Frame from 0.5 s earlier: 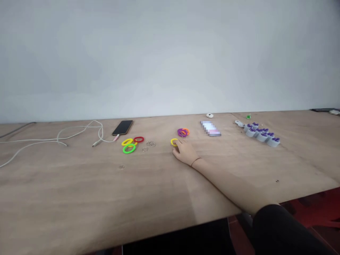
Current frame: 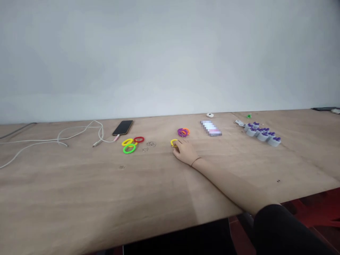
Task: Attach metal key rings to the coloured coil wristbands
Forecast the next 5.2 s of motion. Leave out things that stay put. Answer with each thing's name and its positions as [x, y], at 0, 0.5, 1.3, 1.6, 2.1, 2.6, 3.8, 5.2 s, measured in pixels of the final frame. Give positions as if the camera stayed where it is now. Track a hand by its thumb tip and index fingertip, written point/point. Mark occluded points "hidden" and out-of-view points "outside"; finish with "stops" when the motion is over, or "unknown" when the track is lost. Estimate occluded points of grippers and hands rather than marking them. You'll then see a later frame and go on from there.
yellow coil wristband: [174, 142] [177, 150] [176, 150] [175, 151] [173, 152] [175, 152] [174, 160] [176, 158]
right hand: [175, 149]/[173, 147] [179, 149]/[176, 149] [181, 151]/[177, 151] [179, 154]/[175, 152] [179, 154]/[175, 153] [179, 151]/[176, 148] [178, 156]/[177, 157] [180, 155]/[181, 158]

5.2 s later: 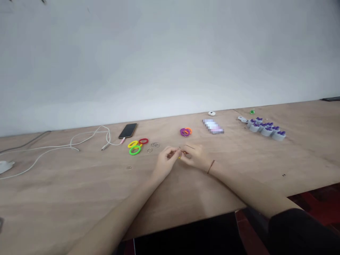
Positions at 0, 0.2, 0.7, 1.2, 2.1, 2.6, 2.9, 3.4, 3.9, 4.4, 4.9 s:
yellow coil wristband: [180, 156] [181, 154] [181, 149] [187, 162] [184, 156] [184, 152] [182, 154] [183, 151] [177, 148] [180, 159] [184, 159]
left hand: [180, 151]/[181, 153] [180, 151]/[181, 154] [177, 152]/[178, 157] [179, 160]/[178, 164] [177, 158]/[177, 161] [176, 155]/[176, 158] [176, 154]/[176, 156] [175, 153]/[175, 155] [176, 150]/[177, 146] [176, 150]/[180, 150] [179, 155]/[180, 153]
right hand: [183, 153]/[184, 156] [184, 152]/[185, 155] [185, 142]/[181, 146] [186, 162]/[180, 160] [181, 154]/[182, 153] [182, 156]/[180, 155] [179, 151]/[179, 150] [180, 153]/[177, 153] [179, 150]/[178, 153] [181, 151]/[178, 154] [182, 152]/[180, 155]

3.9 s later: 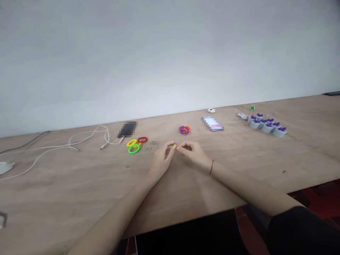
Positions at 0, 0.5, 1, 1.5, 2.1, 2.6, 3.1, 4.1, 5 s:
yellow coil wristband: [176, 147] [178, 157] [182, 157] [184, 147] [181, 147] [184, 148] [183, 148] [182, 147] [170, 152]
left hand: [175, 148]/[175, 144] [175, 148]/[179, 148] [178, 153]/[179, 152] [176, 153]/[177, 151] [178, 153]/[178, 149] [178, 152]/[179, 149] [181, 154]/[180, 149] [179, 153]/[179, 150] [172, 149]/[175, 146]

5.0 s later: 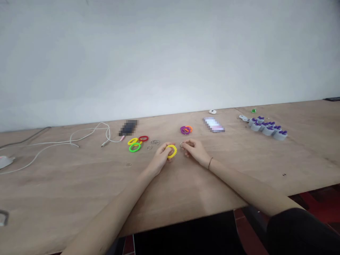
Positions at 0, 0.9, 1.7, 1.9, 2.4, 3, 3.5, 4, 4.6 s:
yellow coil wristband: [171, 151] hidden [139, 145] stops
purple coil wristband: [185, 130] [185, 130] [184, 130] [184, 131] [182, 133] [173, 139] [172, 151] [171, 153] [176, 147]
small metal key ring: [181, 145] [152, 144] hidden hidden hidden hidden hidden hidden hidden
right hand: [182, 144]/[182, 146] [154, 142]/[152, 144] [190, 135]/[187, 132] [187, 136]/[188, 134] [184, 135]/[182, 137] [176, 149]/[172, 145] [175, 157]/[171, 149] [175, 150]/[172, 148] [176, 148]/[171, 146]

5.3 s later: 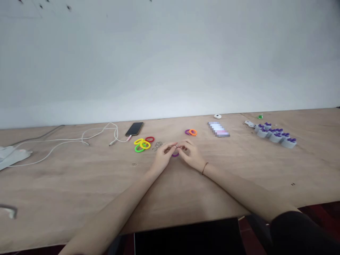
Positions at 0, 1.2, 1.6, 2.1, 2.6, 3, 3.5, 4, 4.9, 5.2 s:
purple coil wristband: [175, 153] [174, 148] [180, 151] [177, 149] [179, 149] [179, 147] [177, 152] [178, 144] [183, 156] [186, 156]
left hand: [176, 147]/[177, 143] [179, 150]/[178, 143] [179, 149]/[180, 150] [178, 148]/[178, 149] [179, 149]/[180, 152] [177, 150]/[179, 152] [177, 148]/[177, 151] [180, 146]/[180, 149] [181, 151]/[179, 158] [179, 157]/[177, 161]
right hand: [180, 149]/[177, 149] [181, 149]/[178, 149] [182, 145]/[180, 144] [181, 150]/[178, 149] [182, 151]/[181, 152] [180, 152]/[179, 152] [181, 151]/[179, 152] [182, 148]/[180, 151] [183, 142]/[180, 150] [181, 149]/[187, 156]

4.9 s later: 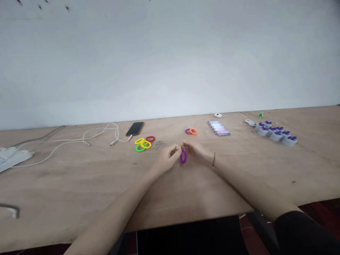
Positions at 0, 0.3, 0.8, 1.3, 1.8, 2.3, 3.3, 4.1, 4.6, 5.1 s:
purple coil wristband: [183, 155] [186, 154] [183, 150] [184, 147] [184, 148] [177, 147] [184, 153] [188, 149] [188, 146] [185, 145]
left hand: [181, 150]/[179, 156] [179, 156]/[177, 160] [176, 153]/[174, 156] [176, 150]/[174, 155] [177, 149]/[176, 153] [176, 149]/[175, 152] [179, 148]/[182, 148] [181, 152]/[181, 151] [182, 152]/[184, 148] [183, 151]/[182, 146]
right hand: [184, 141]/[180, 149] [181, 148]/[187, 154] [182, 145]/[184, 152] [180, 148]/[178, 150] [181, 149]/[178, 149] [182, 150]/[182, 154] [183, 148]/[179, 148] [187, 151]/[182, 151] [187, 147]/[183, 150] [185, 146]/[183, 150]

